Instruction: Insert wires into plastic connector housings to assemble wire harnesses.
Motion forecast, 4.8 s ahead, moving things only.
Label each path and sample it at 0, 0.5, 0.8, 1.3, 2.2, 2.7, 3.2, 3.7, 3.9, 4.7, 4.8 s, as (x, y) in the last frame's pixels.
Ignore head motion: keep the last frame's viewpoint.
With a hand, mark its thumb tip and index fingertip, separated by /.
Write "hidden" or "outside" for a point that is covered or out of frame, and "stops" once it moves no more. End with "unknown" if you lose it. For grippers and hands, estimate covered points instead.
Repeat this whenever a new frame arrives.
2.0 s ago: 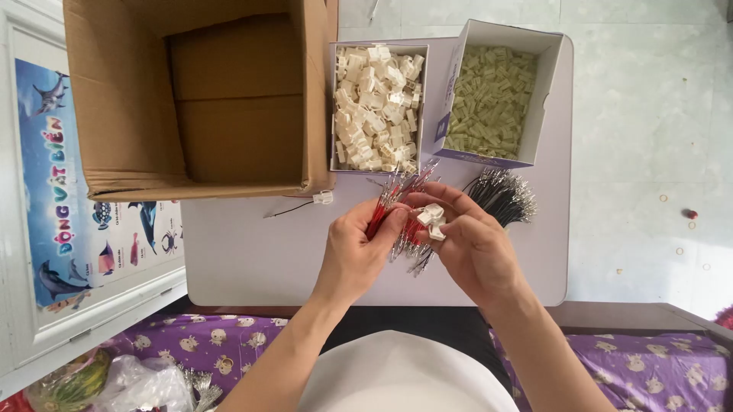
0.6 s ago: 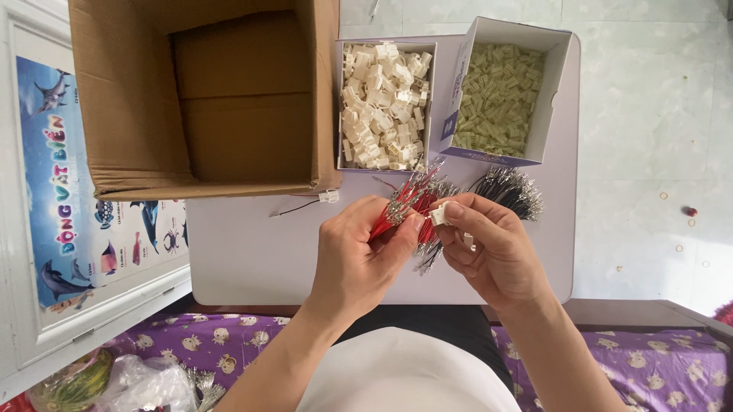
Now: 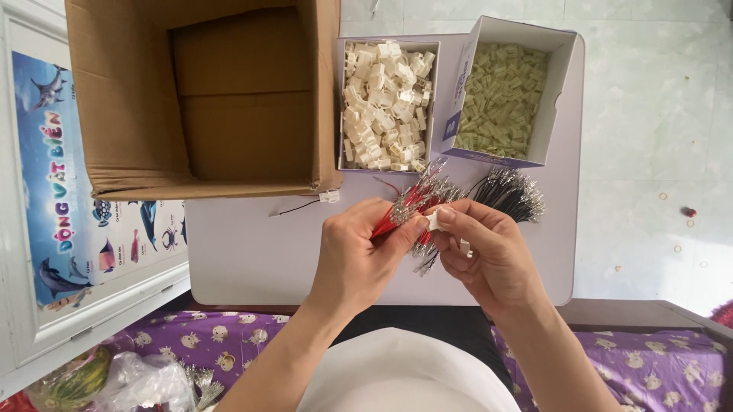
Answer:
white connector housing: (434, 220) (437, 229) (436, 224) (441, 223) (445, 254) (448, 249) (443, 247) (444, 251) (441, 250) (437, 253) (435, 252)
white connector housing: (465, 246) (468, 233) (469, 224) (472, 209) (454, 226) (455, 222) (451, 225) (448, 225) (446, 225) stops
left hand: (423, 220)/(406, 231) (425, 220)/(420, 226) (418, 220)/(414, 225) (411, 229)/(402, 236) (413, 222)/(405, 239) (424, 227)/(406, 234) (419, 228)/(406, 244) (418, 229)/(401, 240) (416, 228)/(401, 239) (414, 227)/(391, 241) (410, 227)/(392, 242)
right hand: (450, 213)/(439, 218) (448, 207)/(440, 206) (451, 212)/(442, 214) (474, 213)/(474, 198) (466, 227)/(450, 212) (454, 228)/(446, 208) (452, 228)/(439, 214) (451, 228)/(437, 216) (446, 229)/(434, 216) (446, 227)/(432, 210) (440, 229)/(430, 211)

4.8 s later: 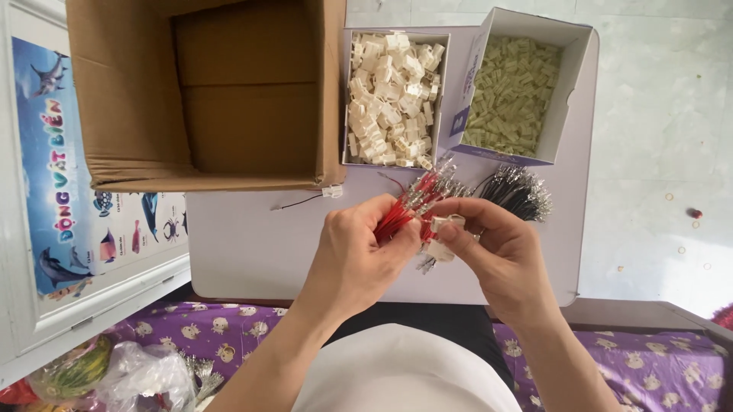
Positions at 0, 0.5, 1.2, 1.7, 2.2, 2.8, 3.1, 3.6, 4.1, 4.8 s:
bundle of red wires: (395, 220) (399, 219) (387, 210) (392, 211) (389, 208) (349, 187) (374, 188) (336, 201) (293, 221) (298, 231)
white connector housing: (440, 251) (431, 247) (430, 247) (433, 251) (439, 254) (424, 199) (442, 206) (385, 204) (361, 200) (330, 196)
white connector housing: (447, 224) (439, 226) (443, 226) (440, 228) (437, 232) (406, 180) (427, 189) (376, 196) (361, 208) (341, 224)
left hand: (415, 225)/(396, 240) (418, 227)/(396, 238) (414, 223)/(401, 233) (415, 223)/(406, 234) (415, 223)/(415, 233) (373, 185)/(384, 186) (395, 193)/(405, 196) (355, 201)/(358, 200) (298, 221)/(309, 209) (301, 240)/(303, 231)
right hand: (446, 227)/(436, 209) (445, 228)/(434, 217) (441, 230)/(436, 215) (440, 229)/(427, 215) (439, 231)/(422, 220) (434, 264)/(419, 258) (411, 270)/(395, 262) (438, 229)/(444, 193) (359, 218)/(355, 211) (395, 162)/(379, 144)

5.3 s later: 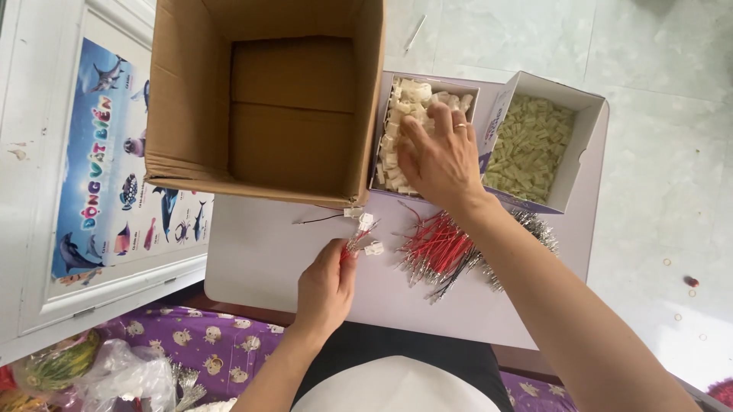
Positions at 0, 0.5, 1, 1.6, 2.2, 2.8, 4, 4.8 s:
bundle of red wires: (350, 248) (366, 242) (397, 245) (401, 257) (399, 262) (410, 261) (414, 274) (421, 279)
small handful of white connector housings: hidden hidden (479, 254) (484, 260) (491, 261) (477, 265) (495, 282) (487, 287)
left hand: (354, 253)/(352, 247) (371, 250)/(374, 263) (426, 246)/(425, 253) (434, 263)/(423, 268) (430, 269)/(422, 263) (442, 264)/(437, 261) (443, 280)/(441, 272) (442, 291)/(439, 283)
right hand: (405, 148)/(407, 120) (423, 133)/(425, 123) (479, 239)/(457, 218) (490, 264)/(473, 244) (491, 271)/(478, 242) (467, 271)/(454, 247) (500, 276)/(467, 253) (484, 280)/(451, 259)

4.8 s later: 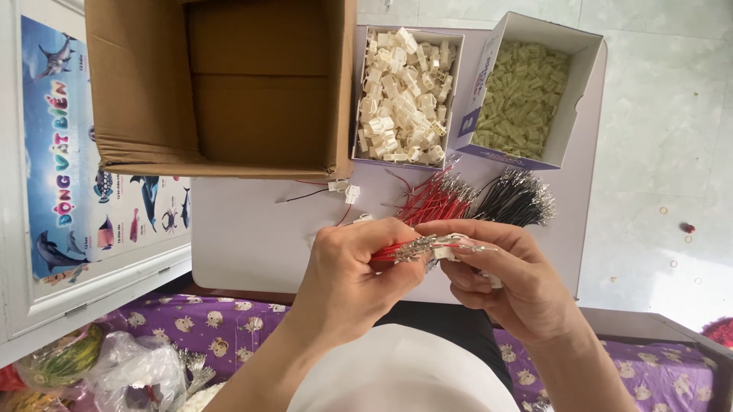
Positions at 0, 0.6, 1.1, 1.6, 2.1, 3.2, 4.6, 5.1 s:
bundle of red wires: (394, 251) (385, 230) (370, 231) (369, 232) (366, 228) (397, 229) (371, 224) (361, 218)
small handful of white connector housings: (467, 254) (478, 217) (471, 237) (473, 238) (477, 244) (464, 241) (430, 233) hidden
left hand: (417, 261)/(414, 253) (413, 229)/(418, 227) (409, 241)/(410, 243) (403, 241)/(401, 249) (400, 241)/(400, 247) (434, 235)/(434, 229) (409, 221)/(413, 223) (374, 224)/(380, 234)
right hand: (464, 247)/(428, 228) (485, 223)/(471, 182) (477, 250)/(461, 218) (482, 246)/(465, 221) (482, 253)/(465, 232) (476, 244)/(456, 224) (439, 239)/(423, 217) (450, 186)/(442, 163)

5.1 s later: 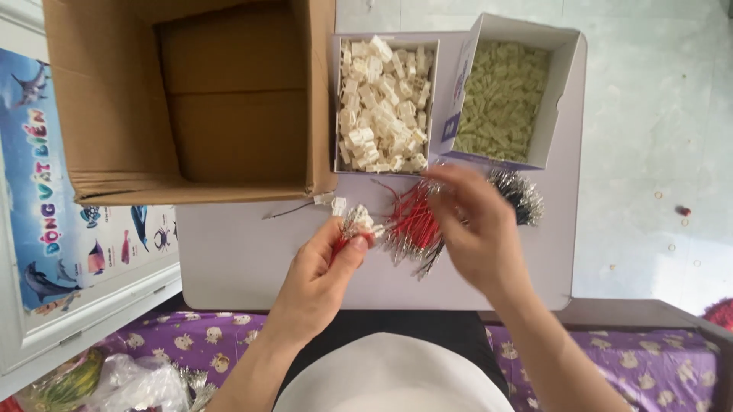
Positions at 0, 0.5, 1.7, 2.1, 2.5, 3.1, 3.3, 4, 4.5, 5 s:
bundle of red wires: (348, 236) (334, 244) (348, 238) (357, 245) (364, 247) (372, 237) (373, 241) (380, 237) (379, 252) (393, 260)
large handful of white connector housings: hidden hidden (453, 264) (460, 276) (462, 288) (458, 271) (457, 277) (473, 280) (483, 283) (492, 287)
left hand: (361, 241)/(369, 249) (358, 244)/(360, 254) (388, 241)/(384, 245) (400, 255)/(395, 262) (400, 258)/(395, 267) (409, 261)/(399, 262) (408, 267)/(400, 270) (400, 233)/(395, 243) (411, 260)/(405, 265) (415, 275)/(411, 265)
right hand: (434, 198)/(425, 175) (351, 136)/(358, 93) (446, 231)/(427, 211) (457, 226)/(433, 227) (445, 234)/(436, 247) (425, 253)/(425, 264) (424, 251)/(423, 267) (409, 322)/(394, 316) (455, 272)/(449, 250) (468, 275)/(444, 258)

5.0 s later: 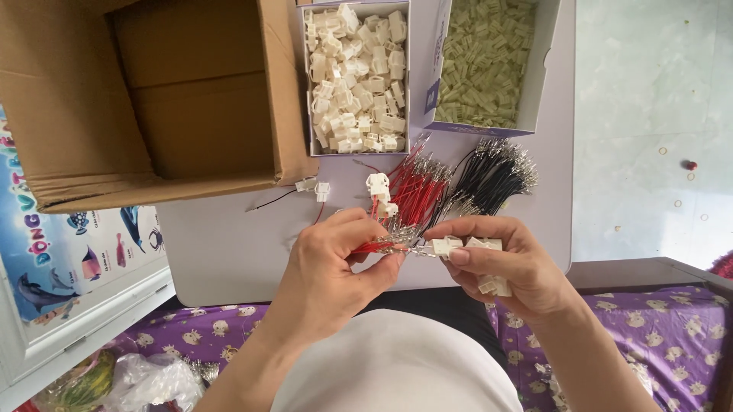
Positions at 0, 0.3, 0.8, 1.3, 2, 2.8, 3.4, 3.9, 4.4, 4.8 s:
bundle of red wires: (376, 245) (394, 258) (397, 272) (379, 241) (372, 235) (360, 228) (366, 235) (358, 230) (346, 231) (309, 250)
large handful of white connector housings: (483, 263) (488, 269) (482, 274) (476, 272) (476, 253) (458, 258) (459, 255) (443, 255) (431, 255) (405, 251)
left hand: (399, 258)/(395, 248) (394, 260)/(403, 244) (401, 263)/(411, 255) (403, 246)/(395, 239) (399, 239)/(405, 231) (395, 237)/(389, 238) (395, 252)/(390, 255) (390, 246)/(385, 252) (375, 242)/(370, 250) (335, 256)/(337, 259)
right hand: (457, 253)/(433, 237) (459, 245)/(430, 240) (450, 243)/(423, 243) (445, 242)/(428, 236) (467, 223)/(431, 196) (429, 235)/(413, 222) (433, 262)/(417, 241) (416, 265)/(400, 239) (402, 264)/(388, 237) (372, 270)/(360, 228)

